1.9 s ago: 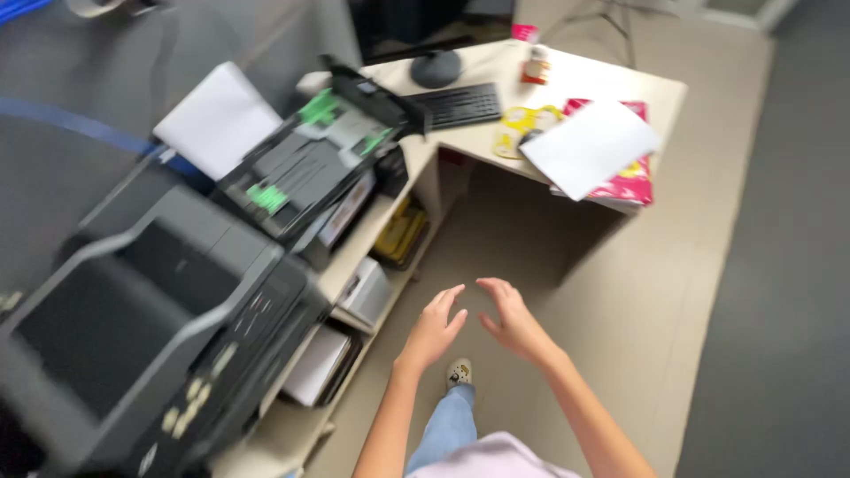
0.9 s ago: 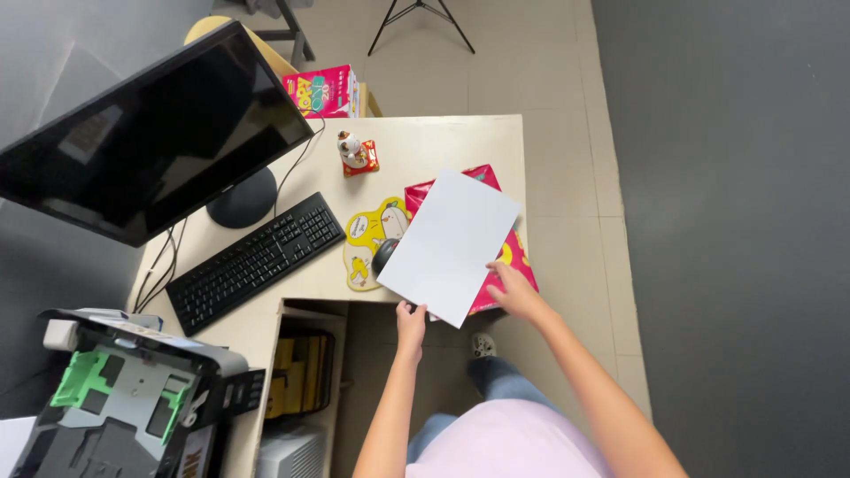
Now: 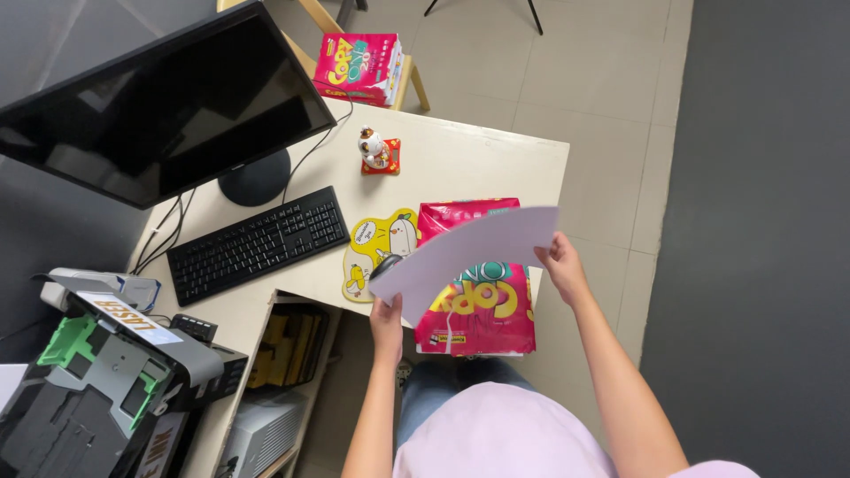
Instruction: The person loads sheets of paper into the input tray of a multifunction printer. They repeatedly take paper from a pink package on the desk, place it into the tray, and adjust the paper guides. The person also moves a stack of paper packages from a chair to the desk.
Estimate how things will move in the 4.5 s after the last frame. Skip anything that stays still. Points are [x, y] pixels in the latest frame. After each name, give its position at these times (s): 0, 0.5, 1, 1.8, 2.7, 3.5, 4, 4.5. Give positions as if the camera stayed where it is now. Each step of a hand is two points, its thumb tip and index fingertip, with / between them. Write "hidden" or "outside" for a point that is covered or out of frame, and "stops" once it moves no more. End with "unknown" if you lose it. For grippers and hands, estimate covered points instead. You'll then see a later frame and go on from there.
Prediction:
white paper sheets: [458, 252] [452, 253] [306, 311] [94, 461] [98, 437] [82, 446] [87, 437] [99, 434]
left hand: [398, 295]/[398, 285] [395, 302]/[392, 293] [247, 390]/[233, 383] outside outside outside outside outside
right hand: [536, 246]/[537, 239] [524, 267]/[522, 257] [422, 259]/[418, 245] [172, 357]/[177, 343] [211, 338]/[191, 323] [195, 356]/[185, 350] [199, 365]/[201, 359] [195, 406]/[192, 394]

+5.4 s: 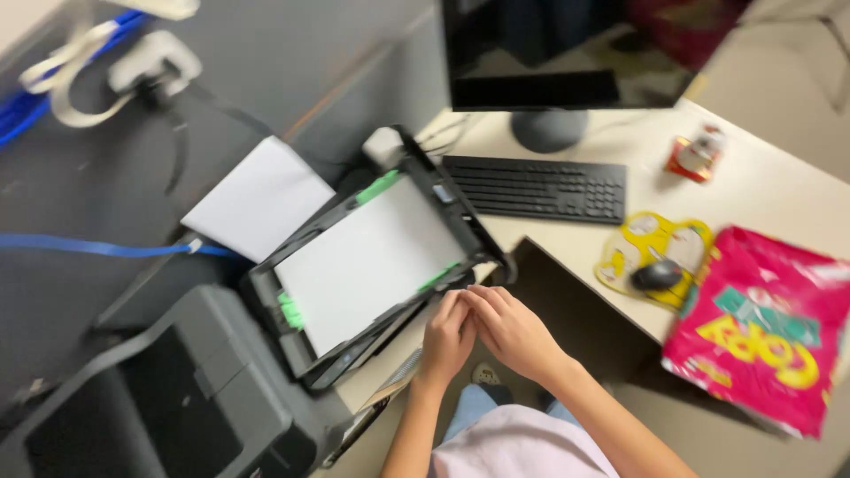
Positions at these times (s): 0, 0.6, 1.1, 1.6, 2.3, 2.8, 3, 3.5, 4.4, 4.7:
white paper sheets: hidden hidden hidden hidden hidden hidden [622, 328] [657, 323] [718, 270] [742, 291]
opened pink paper package: [760, 329] [762, 323] [749, 311] [770, 299] [781, 302] [797, 305] [823, 303] stops
left hand: [473, 312]/[473, 298] [604, 371]/[594, 346] [618, 347]/[612, 353] [618, 328]/[612, 321] [632, 331]/[626, 324] [629, 321]/[632, 325] [616, 324]/[620, 328] [615, 327]/[621, 322] [653, 289]/[656, 295] [684, 277]/[695, 272]
right hand: [475, 325]/[465, 291] [664, 397]/[687, 356] [674, 388]/[683, 356] [669, 361]/[692, 333] [673, 363]/[688, 338] [656, 354]/[666, 335] [659, 360]/[670, 331] [693, 363]/[680, 334] outside [819, 332]/[804, 317]

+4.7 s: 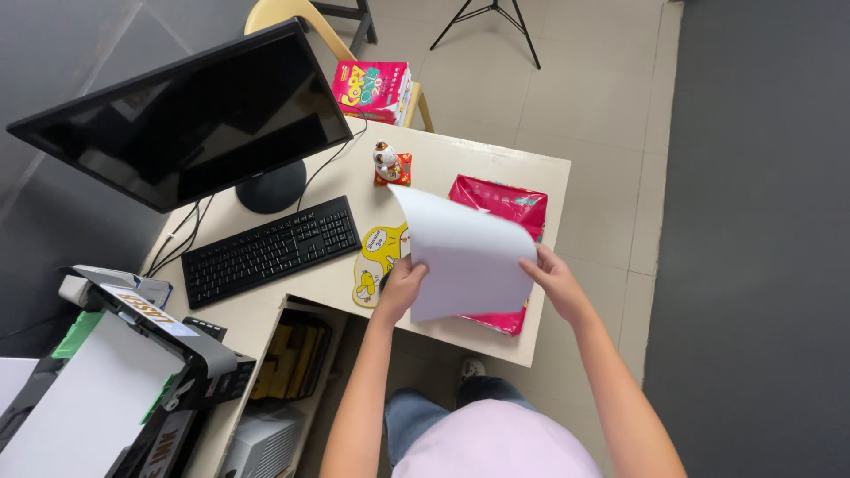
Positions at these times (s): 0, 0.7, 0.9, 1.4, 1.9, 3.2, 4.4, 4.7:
white paper sheets: [467, 255] [469, 269] [444, 265] [270, 303] [164, 402] [148, 366] outside [20, 462]
left hand: [424, 266]/[435, 255] [433, 284]/[432, 274] [400, 298]/[400, 288] [260, 372]/[272, 362] [194, 435]/[193, 425] [127, 473]/outside outside outside
right hand: [521, 262]/[517, 253] [516, 275]/[513, 269] [493, 271]/[491, 265] [389, 311]/[380, 286] [252, 381]/[245, 347] [219, 291]/[198, 267] outside/[64, 477] [69, 422]/[67, 415]

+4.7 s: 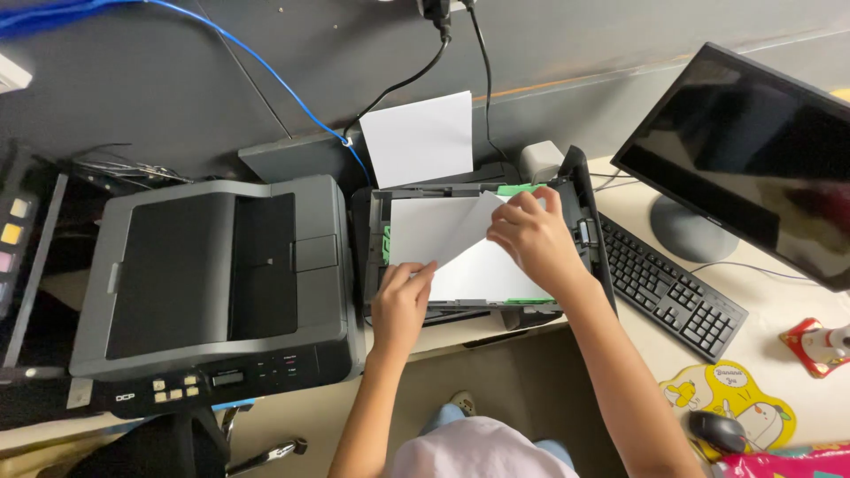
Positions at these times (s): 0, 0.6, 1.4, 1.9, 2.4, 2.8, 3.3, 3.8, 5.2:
white paper sheets: [458, 234] [482, 247] [483, 246] [489, 235] stops
left hand: [429, 277]/[434, 262] [399, 256]/[393, 247] [405, 277]/[398, 264] [417, 277]/[407, 265] [547, 363]/[556, 340] [643, 465]/[654, 454] [636, 458]/[630, 448] [652, 470]/[648, 455] [667, 469]/[668, 466]
right hand: [489, 243]/[493, 238] [500, 293]/[500, 266] [508, 295]/[510, 279] [506, 300]/[512, 276] [555, 367]/[560, 337] [656, 477]/[669, 460] outside outside outside

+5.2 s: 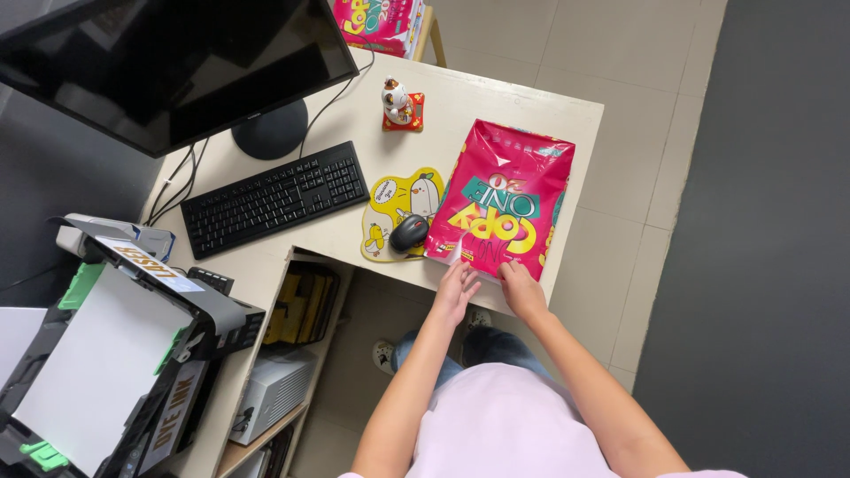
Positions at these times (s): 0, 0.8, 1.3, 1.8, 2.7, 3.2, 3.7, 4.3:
white paper sheets: hidden hidden hidden hidden [448, 281] [451, 329] [448, 250] [507, 197]
left hand: [463, 264]/[467, 257] [459, 263]/[463, 261] [454, 267]/[458, 266] [453, 270]/[457, 268] [441, 287]/[442, 287] [416, 320]/[419, 292] [376, 288]/[374, 261] [442, 224]/[443, 214]
right hand: [502, 282]/[502, 275] [502, 286]/[501, 279] [505, 287]/[495, 280] [495, 289]/[495, 275] [471, 318]/[471, 312] [449, 276]/[439, 235] [509, 226]/[502, 220] [538, 226]/[536, 217]

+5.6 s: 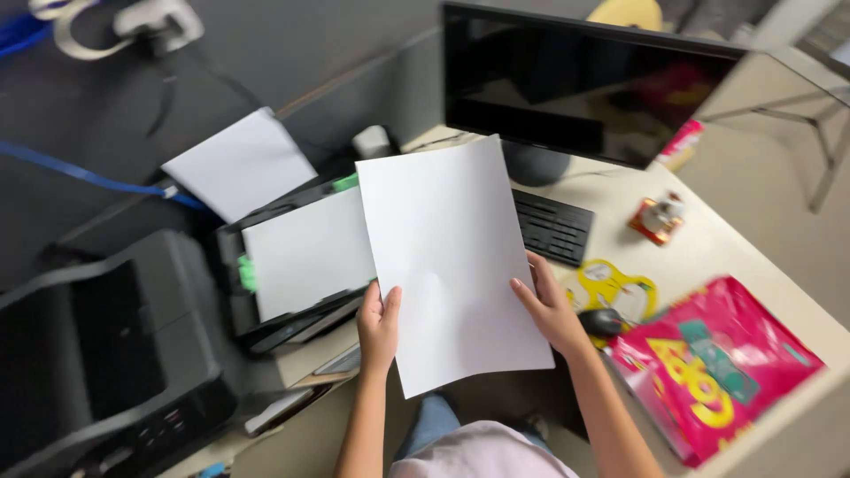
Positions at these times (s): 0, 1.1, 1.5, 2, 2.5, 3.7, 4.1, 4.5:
white paper sheets: [452, 266] [385, 256] [371, 247] [376, 239] [369, 237] [360, 235] stops
left hand: [397, 290]/[400, 280] [393, 303]/[387, 297] [394, 296]/[394, 294] [406, 284]/[405, 276] [395, 270]/[391, 263] [383, 257]/[415, 258] [375, 254]/[411, 255] [393, 283]/[412, 274]
right hand: [516, 281]/[516, 257] [454, 229]/[453, 199] [431, 211]/[428, 179] [435, 196]/[432, 161] [432, 197]/[438, 164] [438, 253]/[431, 243] [443, 257]/[436, 249] [471, 222]/[478, 184]

